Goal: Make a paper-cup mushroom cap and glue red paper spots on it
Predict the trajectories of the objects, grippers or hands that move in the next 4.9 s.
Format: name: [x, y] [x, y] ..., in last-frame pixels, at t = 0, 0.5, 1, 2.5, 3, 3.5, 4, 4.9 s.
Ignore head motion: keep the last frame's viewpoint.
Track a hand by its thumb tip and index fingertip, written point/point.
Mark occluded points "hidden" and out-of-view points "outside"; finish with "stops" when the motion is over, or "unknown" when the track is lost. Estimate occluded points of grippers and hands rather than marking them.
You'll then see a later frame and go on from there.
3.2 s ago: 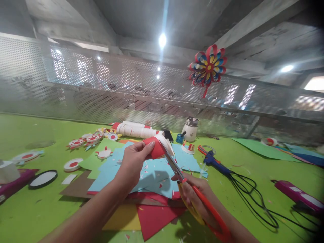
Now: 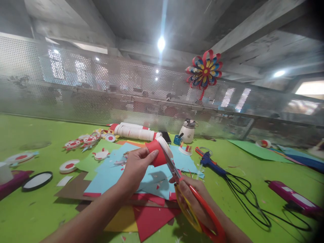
scissors with orange and yellow handles: [180, 181] [181, 181] [178, 181] [178, 183] [177, 183] [178, 183] [186, 172] [187, 177]
small red paper piece: [156, 153] [156, 152] [154, 153] [156, 157] [157, 159] [157, 160] [155, 168] [166, 202]
cut white and red paper cup: [166, 146] [166, 146] [161, 145] [162, 148] [164, 150] [163, 162] [162, 174] [162, 174]
left hand: [159, 151]/[155, 161] [158, 151]/[160, 156] [154, 145]/[159, 143] [156, 148]/[161, 145] [157, 149]/[162, 147] [159, 149]/[163, 150] [161, 154]/[160, 161] [181, 195]/[180, 205]
right hand: [178, 180]/[178, 196] [179, 181]/[176, 194] [175, 183]/[176, 194] [175, 182]/[179, 199] [175, 181]/[178, 196] [174, 181]/[174, 193] [180, 172]/[180, 178] [180, 185]/[175, 173]

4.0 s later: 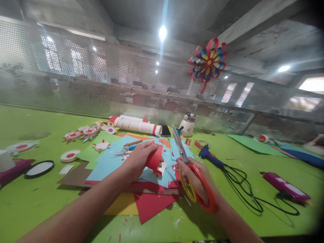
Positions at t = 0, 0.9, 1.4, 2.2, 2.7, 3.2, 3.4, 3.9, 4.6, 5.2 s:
scissors with orange and yellow handles: [186, 162] [187, 166] [189, 166] [199, 162] [181, 163] [175, 165] [175, 165] [178, 165] [179, 161] [187, 156]
small red paper piece: [155, 158] [166, 189] [169, 180] [172, 156] [154, 132] [155, 136] [157, 138] [160, 139] [159, 140] [161, 145]
left hand: [161, 145]/[160, 151] [181, 182]/[179, 191] [169, 153]/[169, 169] [170, 155]/[166, 157] [155, 135]/[149, 137] [157, 139]/[152, 138] [159, 141]/[154, 140] [162, 143]/[159, 142] [162, 144]/[157, 143] [164, 147]/[155, 145]
right hand: [180, 162]/[179, 167] [180, 173]/[175, 163] [181, 177]/[178, 164] [187, 161]/[187, 153] [182, 163]/[171, 162] [167, 160]/[162, 163] [168, 162]/[164, 164] [172, 161]/[167, 165] [178, 157]/[169, 166] [182, 153]/[177, 155]

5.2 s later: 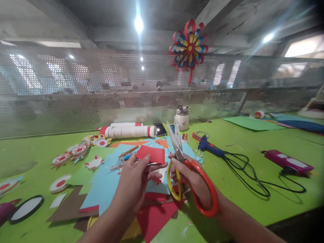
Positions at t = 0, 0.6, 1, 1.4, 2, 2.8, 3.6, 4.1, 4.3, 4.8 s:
scissors with orange and yellow handles: [182, 160] [185, 158] [186, 159] [188, 160] [188, 161] [188, 160] [185, 154] stops
small red paper piece: [151, 155] [165, 167] [164, 166] [164, 164] [163, 165] [165, 166] [177, 187] [175, 186] [175, 190] [173, 183]
left hand: [155, 157]/[145, 156] [167, 167]/[161, 164] [165, 165]/[162, 160] [163, 161]/[161, 160] [154, 155]/[163, 157] [157, 157]/[162, 162] [179, 189]/[183, 191] [179, 186]/[180, 193] [180, 191]/[184, 199] [178, 183]/[182, 179]
right hand: [175, 159]/[171, 160] [175, 166]/[172, 156] [176, 167]/[173, 156] [176, 166]/[175, 155] [176, 167]/[174, 156] [176, 165]/[175, 154] [178, 168]/[173, 156] [176, 165]/[174, 155] [175, 168]/[172, 155] [177, 158]/[173, 159]

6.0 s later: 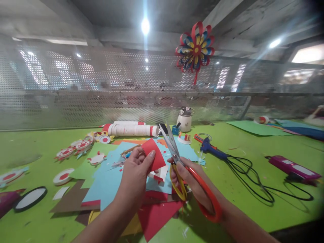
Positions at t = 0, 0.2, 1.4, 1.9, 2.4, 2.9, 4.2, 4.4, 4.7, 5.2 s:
scissors with orange and yellow handles: [179, 163] [178, 165] [172, 176] stops
small red paper piece: [154, 154] [152, 152] [141, 143] [142, 143] [142, 144] stops
left hand: [159, 151]/[151, 152] [156, 150]/[148, 150] [146, 143]/[140, 140] [146, 143]/[141, 140] [147, 145]/[140, 142] [147, 146]/[139, 144] [149, 147]/[140, 145] stops
right hand: [176, 162]/[169, 166] [175, 165]/[168, 167] [168, 182]/[161, 179] [164, 188]/[163, 178] [164, 187]/[164, 180] [164, 185]/[163, 180] [164, 184]/[161, 176] stops

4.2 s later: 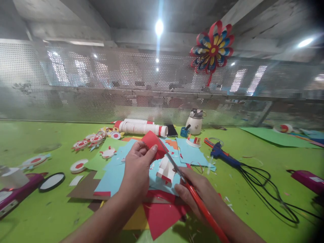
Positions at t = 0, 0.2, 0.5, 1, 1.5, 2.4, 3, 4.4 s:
small red paper piece: [155, 144] [155, 144] [155, 144] [155, 145] [155, 145] [155, 145] [154, 145] [157, 151]
right hand: [174, 185]/[170, 176] [174, 185]/[170, 176] [174, 185]/[169, 176] [175, 184]/[171, 178] [175, 184]/[170, 177] [175, 184]/[172, 181] stops

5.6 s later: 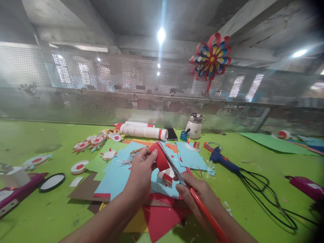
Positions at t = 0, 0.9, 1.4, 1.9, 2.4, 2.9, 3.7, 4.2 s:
scissors with orange and yellow handles: [182, 181] [183, 181] [182, 180] [182, 181] [181, 181] [181, 180] [199, 155] [202, 153]
small red paper piece: [160, 157] [160, 158] [160, 159] [161, 159] [161, 160] [158, 158] [151, 166] hidden
cut white and red paper cup: [167, 177] [167, 177] [167, 177] [167, 177] [167, 177] [167, 177] [167, 177] [174, 173]
left hand: [160, 149]/[160, 154] [163, 151]/[158, 157] [162, 151]/[160, 156] [163, 152]/[160, 157] [163, 153]/[164, 154] [160, 151]/[156, 155] [155, 158]/[155, 155] [186, 158]/[184, 151]
right hand: [176, 184]/[173, 189] [177, 183]/[174, 188] [176, 185]/[173, 185] [176, 183]/[171, 186] [174, 182]/[173, 191] [175, 182]/[173, 187] [190, 153]/[197, 162] [194, 153]/[195, 158]

